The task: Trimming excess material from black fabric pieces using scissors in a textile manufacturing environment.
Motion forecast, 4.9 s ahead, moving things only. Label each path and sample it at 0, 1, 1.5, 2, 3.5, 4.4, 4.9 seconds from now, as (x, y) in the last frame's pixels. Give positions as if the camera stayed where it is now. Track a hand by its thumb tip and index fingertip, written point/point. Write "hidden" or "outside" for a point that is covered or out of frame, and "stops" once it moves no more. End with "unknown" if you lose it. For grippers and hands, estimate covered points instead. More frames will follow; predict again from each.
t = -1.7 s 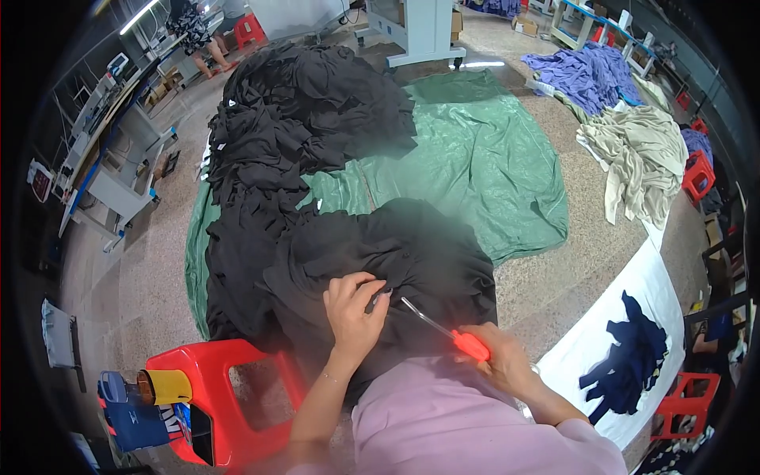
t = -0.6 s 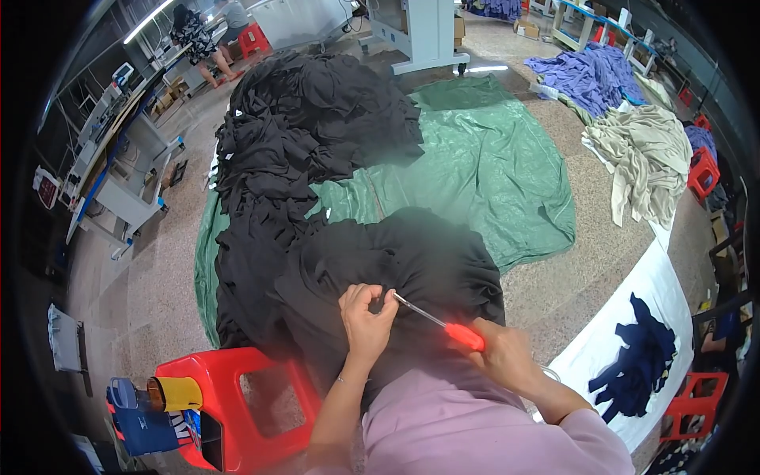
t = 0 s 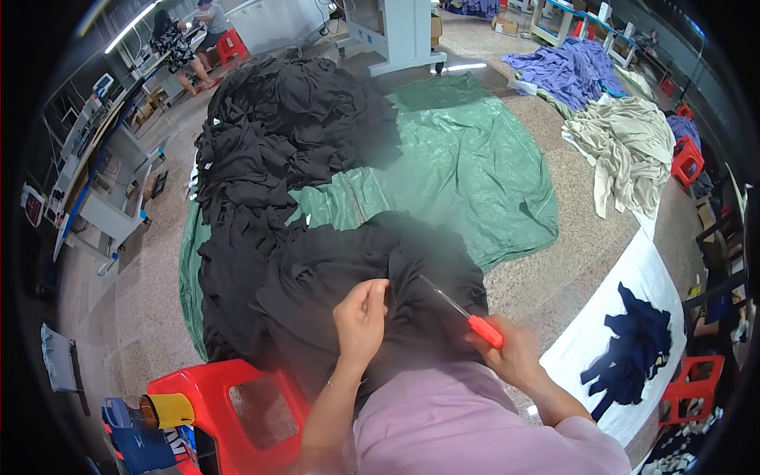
red-handled thread trimming tool: (476, 324) (475, 337) (475, 337) (474, 338) (471, 326) (485, 296) (455, 334)
black buttoned garment: (368, 285) (375, 284) (372, 285) (372, 284) (382, 290) (377, 298) (378, 296)
left hand: (384, 292)/(384, 286) (411, 298)/(405, 285) (411, 294)/(401, 287) (412, 294)/(403, 290) (342, 209)/(333, 197) (383, 301)/(387, 286) (382, 278)/(376, 282)
right hand: (468, 339)/(482, 330) (476, 352)/(481, 339) (472, 353)/(487, 344) (474, 353)/(489, 344) (449, 351)/(470, 317) (476, 309)/(486, 284) (450, 352)/(471, 336)

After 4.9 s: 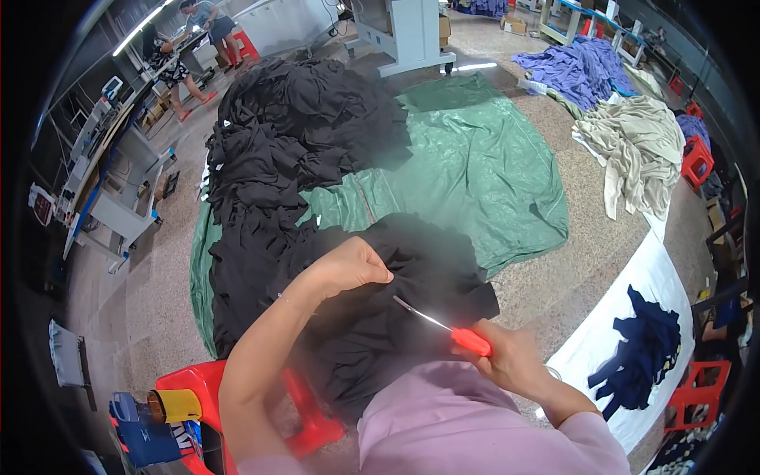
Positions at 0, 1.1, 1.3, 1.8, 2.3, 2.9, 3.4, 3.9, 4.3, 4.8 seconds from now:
red-handled thread trimming tool: (461, 336) (522, 320) (500, 343) (544, 302) (536, 283) (519, 267) (509, 271) (505, 276) (505, 279) (506, 284)
black buttoned garment: (386, 297) (394, 297) (390, 295) (378, 282) (296, 294) (121, 253) (233, 279) (233, 279) (233, 279) hidden
left hand: (390, 280)/(384, 283) (417, 286)/(415, 286) (416, 285)/(413, 291) (470, 309)/(477, 299) (215, 219)/(232, 210) (71, 283)/(73, 268) (279, 350)/(258, 347) (290, 337)/(277, 330) (293, 336)/(284, 329) (281, 342)/(275, 335)
right hand: (456, 354)/(477, 338) (498, 339)/(511, 330) (492, 353)/(506, 343) (531, 308)/(536, 304) (522, 287)/(524, 286) (502, 273)/(507, 271) (495, 278)/(502, 279) (492, 288)/(500, 281) (494, 292)/(500, 285) (492, 297)/(498, 276)

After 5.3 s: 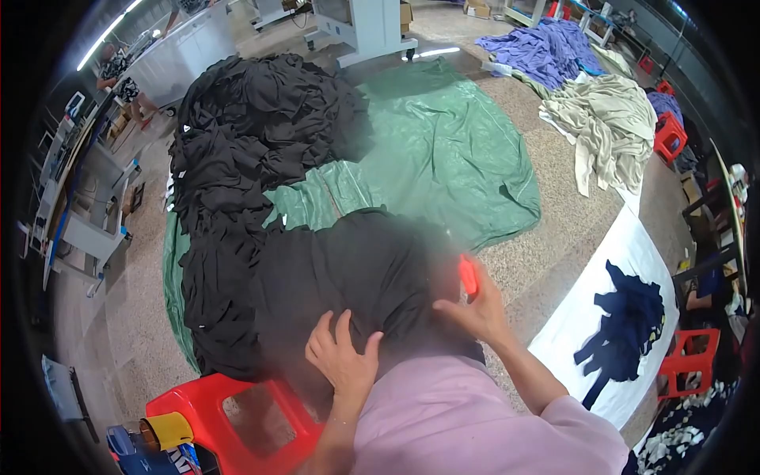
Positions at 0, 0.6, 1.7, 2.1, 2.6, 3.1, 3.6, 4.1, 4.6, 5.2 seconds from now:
red-handled thread trimming tool: (467, 271) (453, 273) (445, 275) (473, 351) (449, 363) (482, 356) (478, 356) (491, 346) (450, 349) (441, 354)
black buttoned garment: (362, 285) (367, 288) (351, 297) (352, 296) (352, 295) (354, 291) (356, 289) (347, 293) (349, 295) (354, 294)
left hand: (366, 333)/(347, 319) (323, 279)/(315, 267) (305, 343)/(304, 334) (368, 328)/(368, 320) (364, 318)/(363, 315) (404, 321)/(404, 310) (402, 308)/(401, 315) (411, 323)/(411, 326) (359, 325)/(356, 306) (359, 323)/(354, 312)
right hand: (442, 298)/(466, 257) (427, 305)/(454, 254) (434, 296)/(441, 275) (466, 366)/(465, 336) (459, 379)/(463, 360) (483, 370)/(486, 356) (482, 370)/(492, 359) (485, 360)/(491, 350) (455, 362)/(455, 349) (448, 368)/(450, 353)

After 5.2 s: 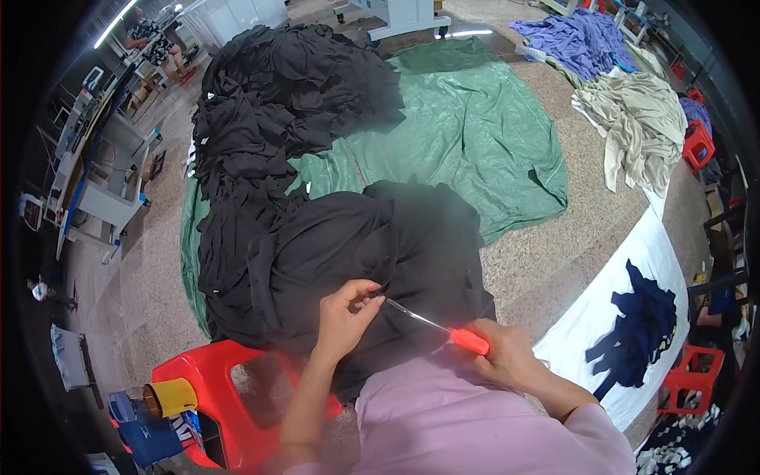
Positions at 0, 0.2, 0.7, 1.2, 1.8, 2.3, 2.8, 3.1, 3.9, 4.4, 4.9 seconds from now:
red-handled thread trimming tool: (460, 336) (453, 335) (472, 322) (473, 319) (471, 313) (462, 314) (457, 306) (498, 280) (537, 264) (527, 240) (510, 238)
black buttoned garment: (374, 267) (374, 266) (376, 259) (377, 257) (372, 263) (372, 264) (371, 265) (376, 266) (387, 301) (158, 199) (237, 243)
left hand: (379, 298)/(375, 285) (380, 298)/(375, 286) (398, 293)/(394, 284) (402, 303)/(398, 290) (404, 264)/(401, 252) (391, 267)/(388, 259) (386, 265)/(385, 257) (401, 236)/(380, 220) (383, 286)/(378, 278) unknown
right hand: (466, 350)/(469, 336) (460, 352)/(468, 336) (472, 340)/(474, 324) (471, 333)/(472, 324) (470, 325)/(478, 321) (467, 329)/(478, 319) (460, 322)/(478, 315) (481, 288)/(491, 279) (523, 271)/(531, 267) (510, 248)/(511, 247) (496, 251)/(504, 234)

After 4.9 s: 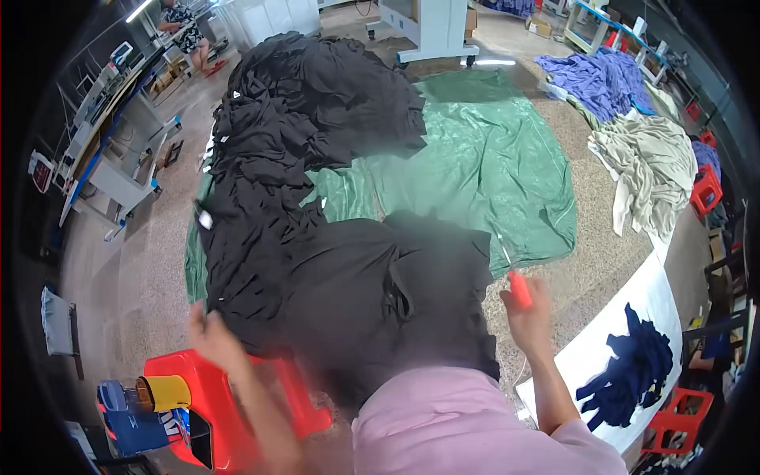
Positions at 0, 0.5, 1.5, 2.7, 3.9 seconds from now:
red-handled thread trimming tool: (518, 283) (500, 232) (515, 282) (459, 351) (460, 335)
black buttoned garment: (392, 297) (385, 280) (392, 292) (383, 293) (386, 289)
left hand: (207, 313)/(199, 308) (427, 234)/(424, 231) (413, 310)/(416, 292) (400, 322)/(396, 317) (398, 286)/(396, 275)
right hand: (503, 294)/(513, 279) (489, 240)/(494, 214) (507, 300)/(506, 274) (457, 365)/(469, 357) (459, 350)/(477, 347)

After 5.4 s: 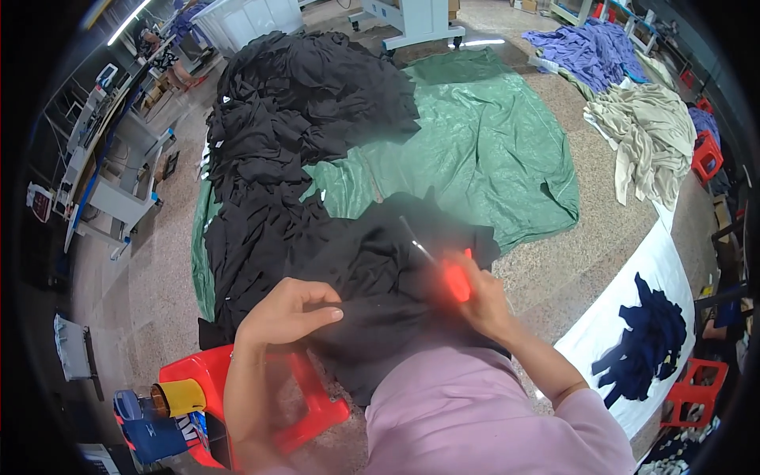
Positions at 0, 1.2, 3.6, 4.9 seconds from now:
red-handled thread trimming tool: (451, 274) (424, 356) (522, 258) (489, 347)
black buttoned garment: (386, 291) (386, 288) (171, 241) (252, 277)
left hand: (336, 317)/(333, 315) (336, 314)/(337, 322) (115, 321)/(107, 332) (420, 302)/(411, 302)
right hand: (454, 288)/(449, 250) (442, 370)/(434, 347) (505, 268)/(512, 246) (493, 361)/(499, 349)

